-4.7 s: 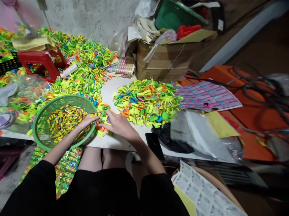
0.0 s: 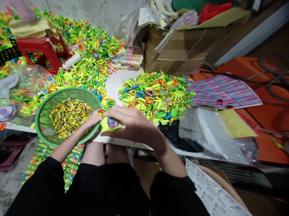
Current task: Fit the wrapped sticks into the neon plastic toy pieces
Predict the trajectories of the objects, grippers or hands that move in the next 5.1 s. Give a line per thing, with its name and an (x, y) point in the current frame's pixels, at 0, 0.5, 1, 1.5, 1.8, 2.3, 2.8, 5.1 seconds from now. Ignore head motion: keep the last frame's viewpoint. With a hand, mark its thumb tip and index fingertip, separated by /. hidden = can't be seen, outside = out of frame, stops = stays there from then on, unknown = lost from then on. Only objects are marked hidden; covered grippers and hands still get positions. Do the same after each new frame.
bunch of wrapped sticks: hidden (102, 113) (104, 115) (105, 115) (105, 115) (107, 117) (108, 119) hidden
yellow plastic toy piece: (111, 125) (118, 112) (118, 114) (118, 115) (117, 115) (117, 118) (127, 123) hidden
right hand: (103, 132)/(101, 119) (113, 116)/(113, 113) (112, 116)/(113, 113) (112, 118)/(112, 114) (111, 118)/(112, 114) (113, 122)/(112, 118) (124, 128)/(125, 127) unknown

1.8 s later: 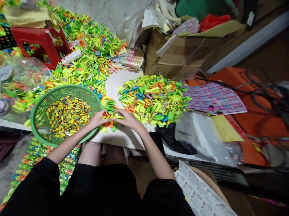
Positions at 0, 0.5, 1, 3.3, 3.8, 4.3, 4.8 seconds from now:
bunch of wrapped sticks: (106, 115) (107, 117) (108, 119) hidden (133, 197) (99, 193) (118, 164)
yellow plastic toy piece: (118, 116) (118, 119) (127, 124) hidden (129, 171) (142, 199) (157, 170)
right hand: (112, 118)/(113, 115) (114, 122)/(113, 118) (124, 129)/(125, 128) unknown

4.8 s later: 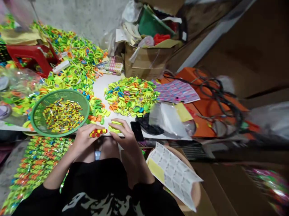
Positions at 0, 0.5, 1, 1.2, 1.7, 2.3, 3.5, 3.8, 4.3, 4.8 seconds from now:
bunch of wrapped sticks: (97, 133) (96, 138) (94, 142) (95, 142) (95, 141) (95, 141) (84, 149) (88, 153) (90, 154) (86, 152)
yellow plastic toy piece: (115, 128) (112, 132) (107, 136) (107, 137) (105, 136) (106, 136) hidden hidden hidden hidden
green plastic toy piece: hidden hidden hidden hidden hidden hidden hidden (104, 120) (111, 126) (103, 143)
left hand: (103, 133)/(104, 129) (99, 140)/(101, 136) (98, 144)/(98, 140) (98, 143)/(99, 139) (97, 143)/(99, 140) (97, 142)/(99, 140) (91, 148)/(88, 153) (94, 153)/(93, 151) (95, 156)/(94, 154) (93, 151)/(93, 149)
right hand: (112, 131)/(108, 123) (108, 137)/(102, 131) (104, 141)/(100, 133) (103, 142)/(100, 134) (102, 141)/(98, 133) (103, 141)/(100, 134) (131, 117)/(132, 113) (101, 123)/(105, 121) (109, 125)/(113, 128) (100, 145)/(97, 141)

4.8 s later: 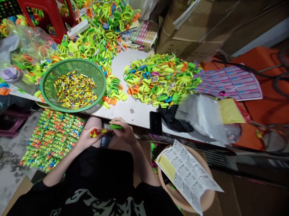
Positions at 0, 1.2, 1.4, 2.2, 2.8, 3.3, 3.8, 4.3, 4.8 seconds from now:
bunch of wrapped sticks: (94, 133) (98, 123) (101, 124) (101, 124) (99, 129) (90, 133) (94, 126) (99, 115) (98, 115)
green plastic toy piece: (116, 127) (118, 123) (122, 122) (120, 124) (124, 130) hidden hidden hidden hidden
orange plastic toy piece: hidden hidden hidden hidden hidden (112, 100) (119, 101) (116, 114) (115, 114)
left hand: (103, 134)/(102, 131) (111, 126)/(105, 132) (114, 128)/(107, 133) (112, 127)/(108, 132) (109, 132)/(104, 135) (95, 132)/(96, 132) (100, 126)/(102, 123) (107, 116)/(105, 114) (106, 115)/(105, 114)
right hand: (113, 129)/(109, 124) (111, 130)/(111, 125) (114, 131)/(115, 122) (112, 132)/(112, 124) (120, 136)/(120, 134) (117, 103)/(119, 101) (117, 103)/(119, 103) (114, 117)/(109, 110) (113, 117)/(107, 110)

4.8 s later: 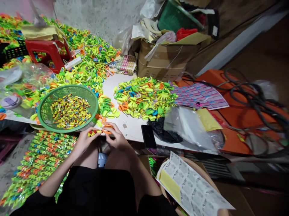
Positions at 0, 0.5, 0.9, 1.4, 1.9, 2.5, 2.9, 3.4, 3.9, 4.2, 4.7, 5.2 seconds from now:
bunch of wrapped sticks: (92, 133) (92, 136) (85, 142) (92, 147) (89, 133) (91, 133) (82, 127) (85, 129) (87, 131) (90, 132) (93, 135) (96, 134)
orange plastic toy piece: (107, 131) (106, 137) (136, 108) (133, 115) (130, 121) stops
green plastic toy piece: hidden hidden hidden (106, 114) (100, 123) (104, 131) (98, 129) (99, 133) (102, 134) (103, 136) (103, 140) (104, 140)
left hand: (100, 133)/(99, 132) (101, 137)/(100, 137) (93, 143)/(91, 148) (99, 147)/(98, 151) (93, 134)/(96, 125) (98, 132)/(101, 129) (90, 126)/(91, 125) (94, 129)/(94, 128) (97, 133)/(96, 132) (99, 135)/(97, 134) (99, 139)/(101, 135) (102, 138)/(104, 129)
right hand: (106, 135)/(101, 129) (100, 141)/(98, 137) (136, 117)/(136, 114) (108, 117)/(106, 115) (102, 126)/(102, 125) (109, 129)/(110, 123) (106, 128)/(103, 122) (104, 132)/(102, 127) (105, 134)/(102, 131) (105, 136)/(103, 133) (103, 140)/(100, 136) (106, 138)/(102, 137)

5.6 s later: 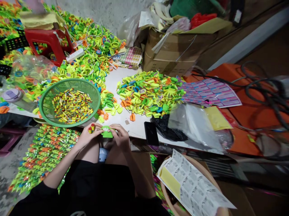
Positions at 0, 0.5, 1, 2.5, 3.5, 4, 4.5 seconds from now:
bunch of wrapped sticks: (92, 128) (92, 131) (94, 132) (95, 135) (100, 138) (98, 137) (99, 136)
left hand: (103, 131)/(101, 128) (104, 135)/(104, 132) (103, 138)/(104, 135) (103, 135)/(102, 138) (106, 140)/(108, 138) (106, 137)/(103, 138) (107, 136)/(104, 137)
right hand: (111, 130)/(108, 128) (108, 136)/(107, 130) (106, 140)/(105, 135) (109, 142)/(106, 133) (110, 138)/(107, 132) (110, 138)/(105, 132) (110, 137)/(105, 130)

